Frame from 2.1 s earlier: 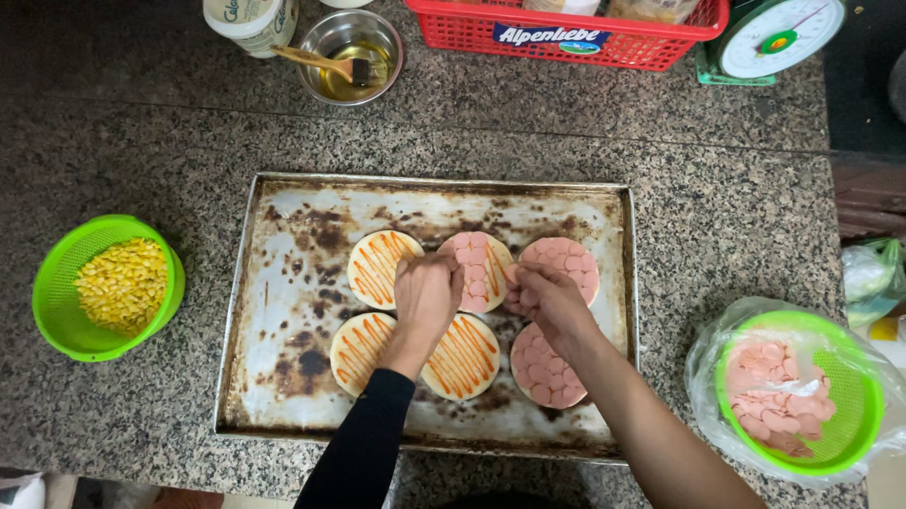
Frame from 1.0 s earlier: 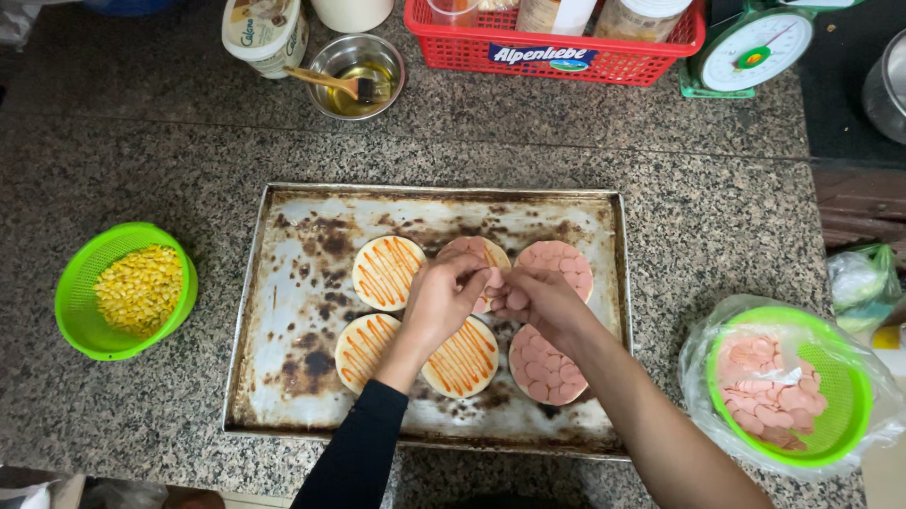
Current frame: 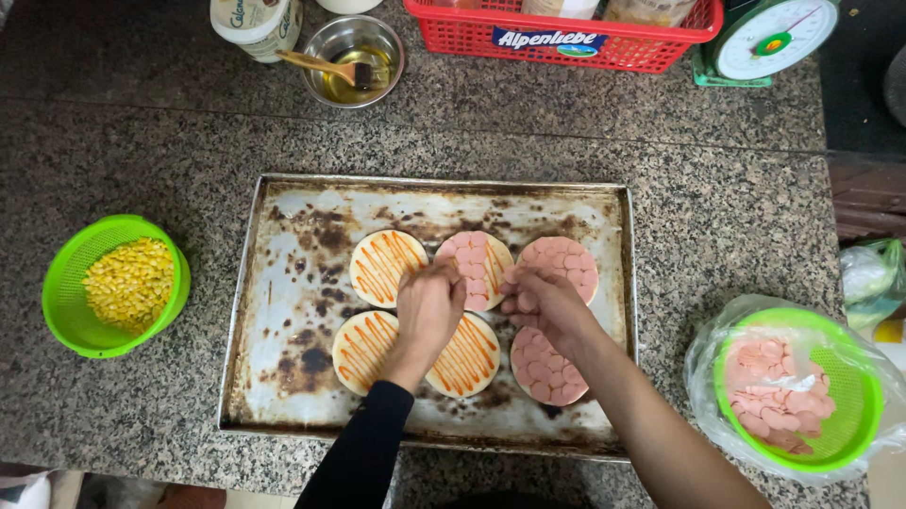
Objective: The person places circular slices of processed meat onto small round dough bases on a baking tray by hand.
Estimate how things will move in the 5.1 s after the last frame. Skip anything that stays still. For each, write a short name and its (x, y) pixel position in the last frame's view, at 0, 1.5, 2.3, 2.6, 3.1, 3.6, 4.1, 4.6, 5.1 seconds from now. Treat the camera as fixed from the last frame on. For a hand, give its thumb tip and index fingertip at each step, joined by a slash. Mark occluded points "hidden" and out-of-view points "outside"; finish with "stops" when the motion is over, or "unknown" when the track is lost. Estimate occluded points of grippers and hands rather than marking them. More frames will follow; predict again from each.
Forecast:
handful of pink meat slices: (521, 297) (495, 291) (499, 289) (504, 289) (506, 289) (503, 285) (533, 284) (555, 270) (547, 276)
left hand: (462, 281)/(455, 287) (449, 254)/(440, 258) (476, 286)/(479, 278) (449, 273)/(445, 271) (448, 274)/(443, 273) (481, 275)/(475, 264) (488, 266)/(483, 264) (491, 242)/(488, 246) (494, 238)/(483, 240)
right hand: (519, 273)/(507, 280) (490, 279)/(481, 279) (500, 271)/(483, 269) (507, 272)/(495, 268) (505, 284)/(494, 275) (509, 270)/(492, 270) (534, 269)/(519, 268) (553, 261)/(543, 249) (542, 260)/(531, 262)

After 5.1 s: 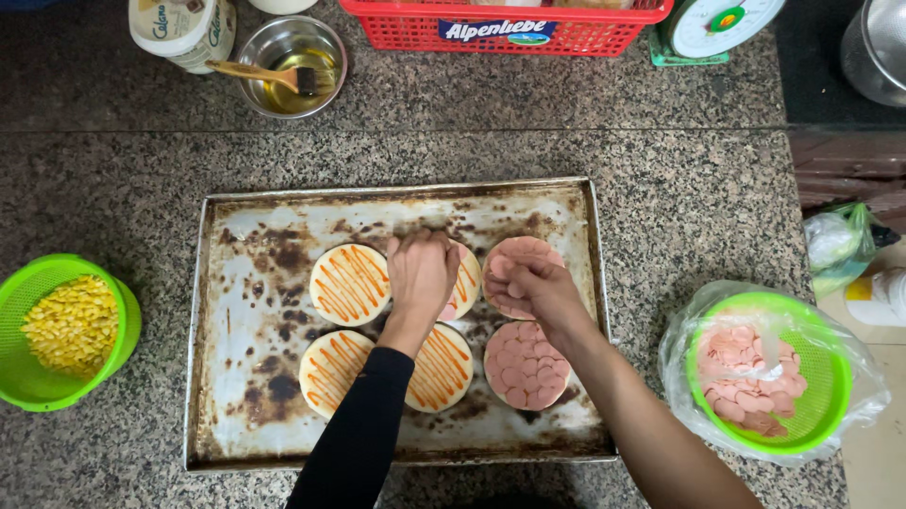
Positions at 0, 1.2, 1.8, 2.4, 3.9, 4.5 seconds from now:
left hand: (455, 246)/(445, 249) (465, 262)/(465, 263) (469, 260)/(465, 263) (489, 290)/(486, 284) (488, 282)/(485, 268) (458, 295)/(457, 298)
right hand: (507, 265)/(497, 266) (522, 273)/(519, 257) (519, 269)/(507, 263) (510, 268)/(497, 274) (509, 274)/(497, 270) (522, 284)/(510, 270)

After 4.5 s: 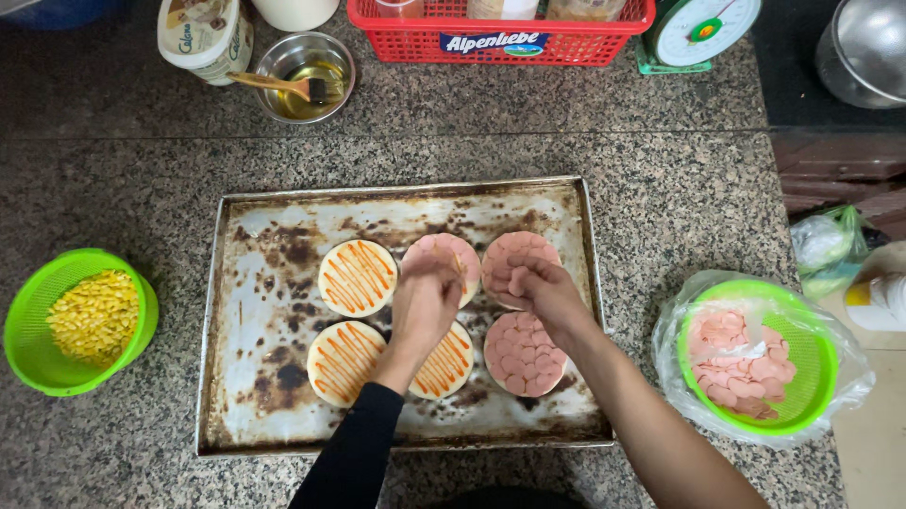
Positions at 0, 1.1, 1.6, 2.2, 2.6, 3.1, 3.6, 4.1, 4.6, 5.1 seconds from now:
handful of pink meat slices: (520, 280) (500, 291) (497, 290) (501, 289) (501, 288) (488, 290) (498, 279) (503, 275) (487, 277) hidden
left hand: (457, 284)/(456, 286) (485, 292)/(483, 276) (451, 267)/(446, 262) (455, 293)/(447, 294) (458, 294)/(449, 290) (473, 282)/(468, 277) (449, 254)/(448, 251) (450, 251)/(444, 250) (472, 277)/(469, 269) (454, 263)/(453, 263)
right hand: (518, 275)/(506, 262) (503, 269)/(479, 269) (495, 279)/(485, 275) (501, 281)/(494, 276) (500, 280)/(493, 276) (486, 286)/(478, 277) (499, 280)/(490, 262) (501, 268)/(495, 263) (487, 283)/(479, 263) (493, 276)/(485, 267)

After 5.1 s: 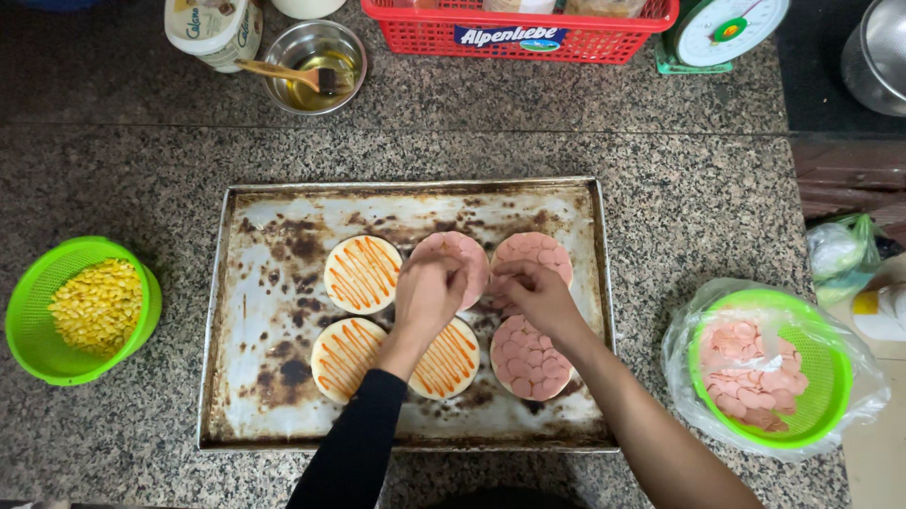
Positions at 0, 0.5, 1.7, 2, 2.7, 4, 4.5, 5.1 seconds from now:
handful of pink meat slices: hidden hidden hidden (755, 362) (799, 395) (537, 323) (525, 312) (529, 304)
left hand: (464, 269)/(463, 269) (464, 265)/(454, 253) (743, 416)/(744, 396) (743, 405)/(740, 385) (796, 411)/(788, 388) (442, 312)/(436, 310) (456, 287)/(457, 280) (458, 279)/(443, 284)
right hand: (504, 282)/(495, 272) (506, 278)/(497, 273) (759, 379)/(762, 343) (768, 391)/(760, 363) (808, 366)/(780, 345) (545, 314)/(527, 296) (526, 292)/(512, 286) (529, 283)/(518, 281)

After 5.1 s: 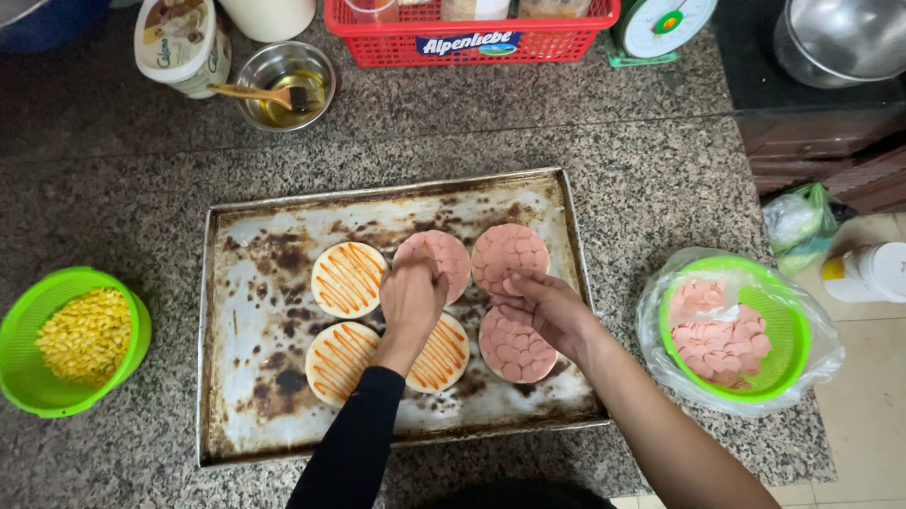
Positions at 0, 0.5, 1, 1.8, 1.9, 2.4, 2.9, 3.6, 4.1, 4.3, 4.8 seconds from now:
handful of pink meat slices: (517, 297) (586, 235) (600, 278) (511, 388) (493, 382) (487, 336) (493, 333) (489, 324) (452, 349) (470, 349) (478, 339)
round pink meat slice: hidden hidden hidden (494, 379) (479, 372) hidden hidden (433, 312) stops
left hand: (446, 278)/(432, 284) (494, 242)/(489, 229) (626, 285)/(614, 262) (509, 418)/(496, 409) (486, 405)/(475, 403) (393, 343)/(388, 351) (432, 328)/(421, 332) (383, 326)/(374, 334) (336, 468)/(302, 452) (347, 467)/(324, 464) (387, 463)/(369, 460)
right hand: (515, 277)/(505, 276) (588, 224)/(574, 215) (614, 270)/(595, 262) (510, 382)/(498, 376) (498, 374)/(486, 370) (491, 323)/(486, 315) (488, 316)/(482, 308) (485, 308)/(476, 306) (447, 344)/(436, 338) (463, 341)/(455, 339) (468, 331)/(457, 328)

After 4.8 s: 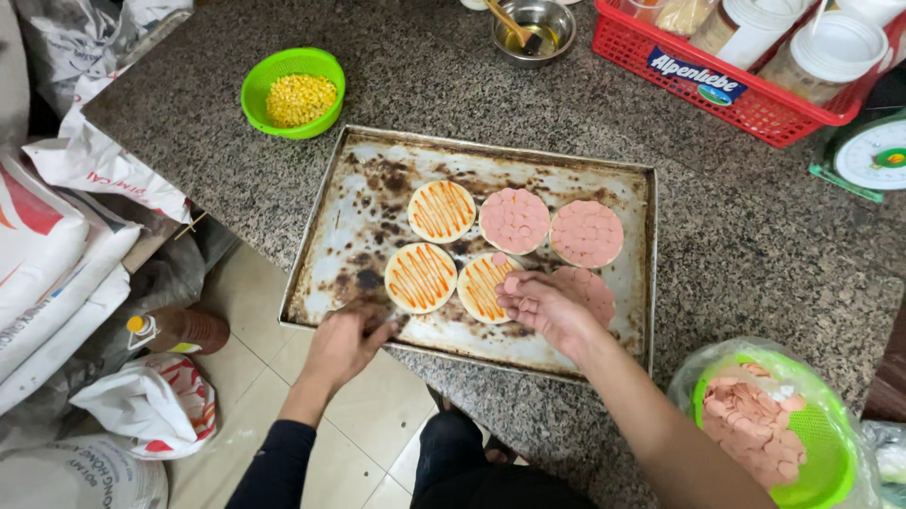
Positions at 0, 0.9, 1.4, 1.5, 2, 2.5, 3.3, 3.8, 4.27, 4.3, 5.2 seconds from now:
handful of pink meat slices: (518, 297) (518, 279) (517, 278) (521, 277) (536, 276) (540, 280) (529, 277) (540, 285) (530, 289) stops
round pink meat slice: hidden hidden hidden hidden hidden hidden hidden (540, 274) (525, 278) (524, 279) (496, 284)
left hand: (394, 326)/(382, 317) (504, 268)/(505, 261) (504, 258)/(500, 258) (487, 256)/(483, 264) (495, 264)/(490, 263) (495, 265)/(483, 273) (478, 257)/(475, 261) (494, 276)/(485, 280) (500, 270)/(492, 270) (501, 269)/(495, 267) (493, 284)/(486, 285)
right hand: (515, 284)/(508, 278) (520, 270)/(511, 268) (515, 269)/(508, 271) (521, 268)/(513, 269) (540, 264)/(533, 261) (541, 263)/(535, 269) (531, 263)/(524, 272) (545, 272)/(538, 279) (529, 284)/(524, 283) stops

